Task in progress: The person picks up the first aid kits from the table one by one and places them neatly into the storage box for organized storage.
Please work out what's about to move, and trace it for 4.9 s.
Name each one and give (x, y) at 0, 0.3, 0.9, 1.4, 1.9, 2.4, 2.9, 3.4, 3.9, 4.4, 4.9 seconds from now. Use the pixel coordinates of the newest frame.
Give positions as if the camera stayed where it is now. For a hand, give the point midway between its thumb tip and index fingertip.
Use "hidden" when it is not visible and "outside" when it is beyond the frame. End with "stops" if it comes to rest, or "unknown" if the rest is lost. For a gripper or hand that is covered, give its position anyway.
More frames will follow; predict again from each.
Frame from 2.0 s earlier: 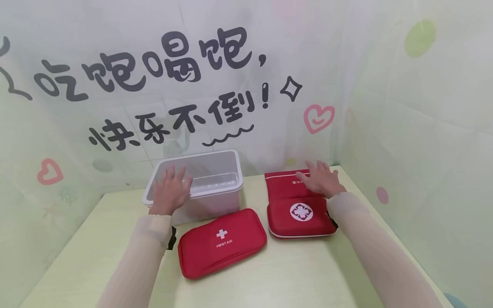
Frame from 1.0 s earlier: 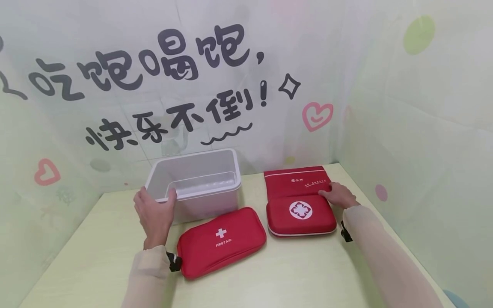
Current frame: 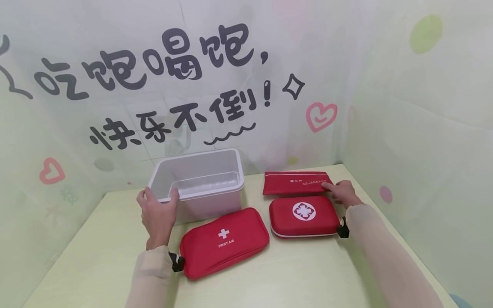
flat red zipper pouch: (297, 183) (296, 183) (297, 180) (296, 167) (291, 149) (276, 141) (252, 148) (232, 158) (220, 166) (214, 172) (210, 174)
right hand: (323, 185) (323, 183) (318, 175) (312, 157) (309, 142) (297, 135) (271, 142) (250, 151) (234, 160) (220, 166) (209, 167)

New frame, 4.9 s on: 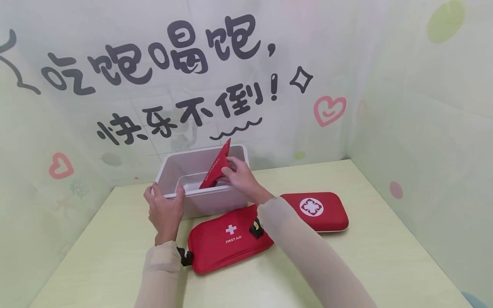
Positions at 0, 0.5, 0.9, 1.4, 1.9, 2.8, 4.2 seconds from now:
flat red zipper pouch: (216, 169) (218, 177) (211, 184) stops
right hand: (215, 163) (226, 168) (234, 163) (276, 166) (304, 178) (318, 194) (319, 191)

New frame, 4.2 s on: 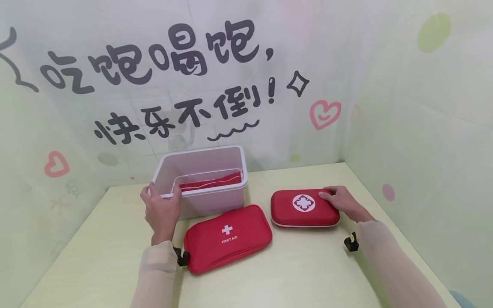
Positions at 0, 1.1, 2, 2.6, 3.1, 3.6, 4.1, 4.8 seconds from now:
red hard case with round white emblem: (305, 208) (299, 192) (284, 168) (265, 166) (251, 167) (237, 167) (228, 168) (217, 167)
right hand: (314, 192) (314, 177) (302, 157) (284, 153) (270, 151) (257, 151) (248, 150) (235, 146)

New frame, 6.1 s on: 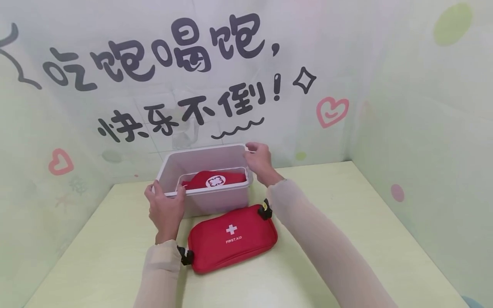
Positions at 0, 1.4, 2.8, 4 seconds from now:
right hand: (239, 149) (259, 179) (253, 205) (255, 207)

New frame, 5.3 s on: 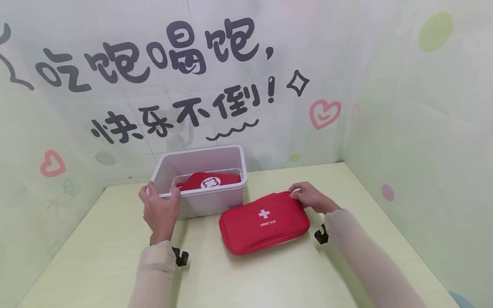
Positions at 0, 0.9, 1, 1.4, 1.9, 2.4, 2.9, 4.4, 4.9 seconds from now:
large red FIRST AID bag: (264, 222) (265, 205) (266, 204) (263, 197) (253, 183) (241, 172) (228, 167) (209, 170) (205, 177)
right hand: (282, 195) (284, 178) (283, 176) (283, 170) (277, 160) (270, 154) (261, 150) (233, 150) (224, 153)

